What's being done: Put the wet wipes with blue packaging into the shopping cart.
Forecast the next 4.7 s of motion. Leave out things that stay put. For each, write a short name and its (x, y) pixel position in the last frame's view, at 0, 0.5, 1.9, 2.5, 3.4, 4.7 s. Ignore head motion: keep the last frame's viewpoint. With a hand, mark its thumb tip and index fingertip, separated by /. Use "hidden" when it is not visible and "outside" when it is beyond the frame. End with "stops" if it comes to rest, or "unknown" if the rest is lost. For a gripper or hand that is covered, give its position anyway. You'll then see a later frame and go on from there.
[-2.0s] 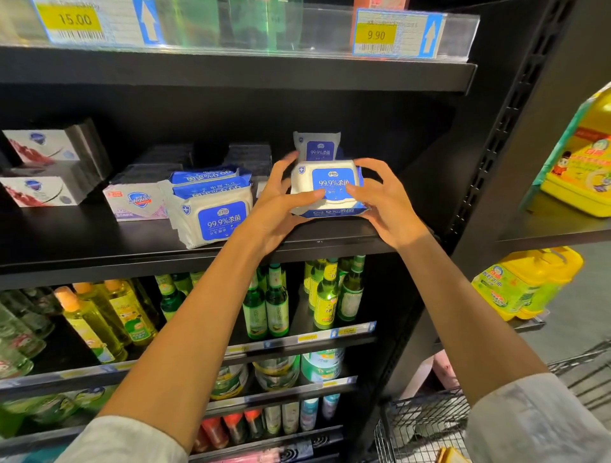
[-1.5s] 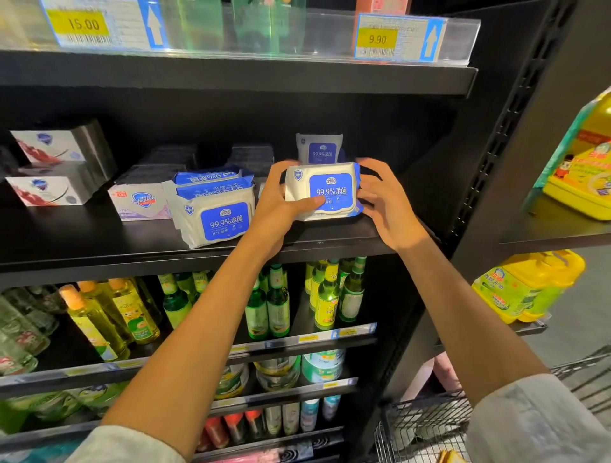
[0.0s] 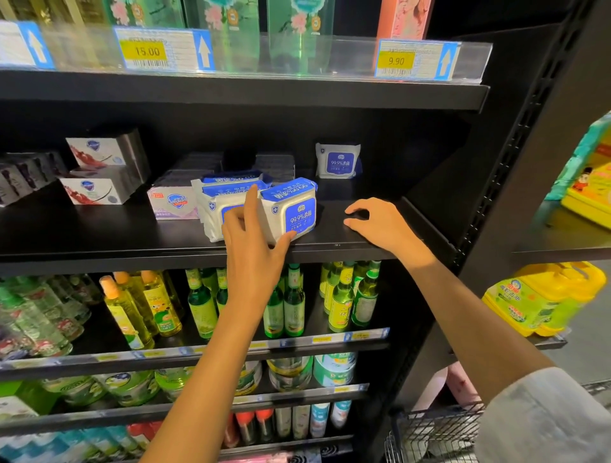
blue and white wet wipes pack: (338, 160) (338, 160) (348, 165) (384, 188) (371, 192) (381, 194)
left hand: (290, 232)/(251, 191) (358, 257)/(349, 223) (355, 252)/(349, 226) (357, 216)/(338, 184) (365, 204)/(348, 180) (368, 197)/(354, 177)
right hand: (347, 220)/(347, 212) (351, 195)/(356, 185) (343, 165)/(364, 160) (395, 185)/(398, 181) (391, 185)/(386, 189) (390, 193)/(395, 183)

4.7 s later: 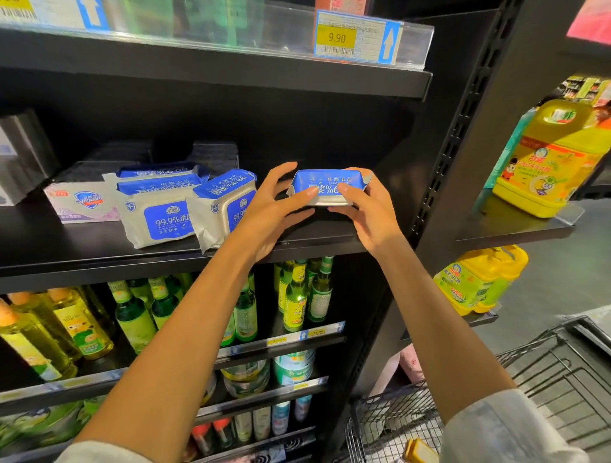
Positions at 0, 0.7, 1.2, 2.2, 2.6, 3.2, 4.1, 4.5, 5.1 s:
blue and white wet wipes pack: (327, 187) (322, 194) (326, 192) (321, 188) (327, 188) (319, 186) (320, 192) stops
left hand: (315, 191)/(301, 169) (310, 197)/(299, 177) (311, 190)/(298, 171) (304, 197)/(296, 173) (307, 182)/(301, 173) (301, 184)/(289, 170) (303, 180)/(307, 180) (306, 184)/(302, 175) (308, 189)/(289, 167)
right hand: (340, 185)/(344, 175) (343, 172)/(335, 178) (338, 189)/(343, 173) (329, 191)/(333, 174) (332, 199)/(346, 170) (351, 166)/(334, 171) (339, 183)/(334, 173) (349, 168)/(328, 177) (330, 193)/(337, 176)

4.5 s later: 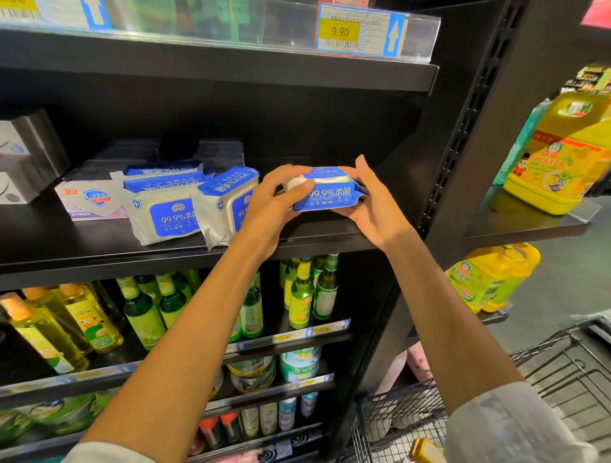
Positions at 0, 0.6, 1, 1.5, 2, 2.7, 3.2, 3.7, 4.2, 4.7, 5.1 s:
blue and white wet wipes pack: (225, 205) (225, 205) (225, 205) (225, 205) (225, 205) (225, 205) (225, 205) (225, 205) (232, 202) (236, 211) (285, 198)
blue and white wet wipes pack: (325, 189) (323, 193) (322, 191) (326, 187) (311, 184) (292, 157) (290, 148) (290, 147) (282, 135) stops
blue and white wet wipes pack: (164, 212) (164, 212) (164, 212) (164, 212) (164, 212) (164, 212) (164, 212) (164, 212) (164, 212) (168, 206) (176, 209)
left hand: (310, 182)/(307, 172) (313, 186)/(293, 164) (316, 195)/(297, 167) (314, 200)/(279, 165) (308, 249)/(303, 224) (307, 244)/(304, 217) (304, 251)/(300, 228) (306, 245)/(304, 218) (208, 225)/(200, 208) (179, 219)/(122, 191) (180, 220)/(128, 197)
right hand: (354, 164)/(333, 174) (335, 190)/(342, 173) (338, 181)/(345, 168) (334, 183)/(347, 173) (316, 186)/(334, 165) (295, 162)/(313, 139) (295, 155)/(315, 135) (298, 153)/(320, 130) (259, 209)/(251, 164) (255, 217)/(253, 187) (298, 205)/(306, 180)

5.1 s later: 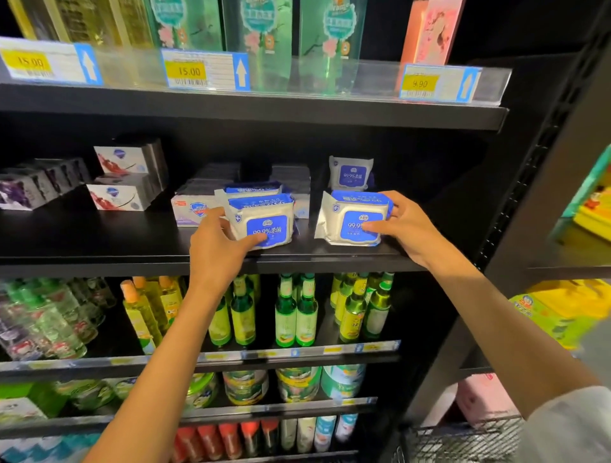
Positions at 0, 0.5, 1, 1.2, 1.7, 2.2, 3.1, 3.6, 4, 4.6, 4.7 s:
blue and white wet wipes pack: (353, 218) (369, 206) (357, 186) (352, 181) (349, 178) (355, 166) stops
blue and white wet wipes pack: (262, 221) (325, 227) (331, 224) (330, 223) (331, 222) (336, 220) (353, 189) (352, 186) (355, 180) stops
blue and white wet wipes pack: (249, 191) (249, 191) (249, 191) (249, 191) (249, 191) (249, 191) (249, 191) (249, 191) (249, 191) (254, 207) (256, 208)
left hand: (264, 231)/(225, 210) (321, 239)/(294, 214) (325, 238)/(302, 210) (325, 239)/(303, 210) (325, 237)/(303, 209) (329, 232)/(306, 209) (352, 196)/(331, 185) (351, 193)/(331, 182) (335, 204)/(328, 192) (254, 212)/(226, 200) (258, 212)/(233, 204)
right hand: (363, 225)/(370, 203) (372, 211)/(386, 194) (359, 193)/(375, 170) (353, 189)/(372, 170) (355, 185)/(378, 162) (377, 245)/(378, 231) (382, 265)/(381, 236) stops

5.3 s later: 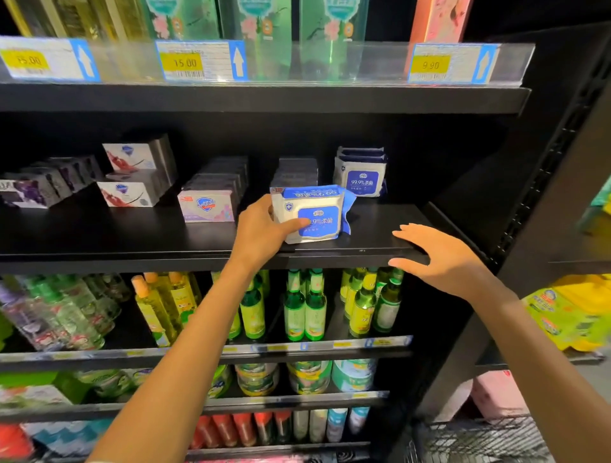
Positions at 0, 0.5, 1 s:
blue and white wet wipes pack: (311, 214) (363, 197) (364, 186)
left hand: (307, 218)/(287, 202) (356, 198)/(337, 188) (358, 187)/(342, 182)

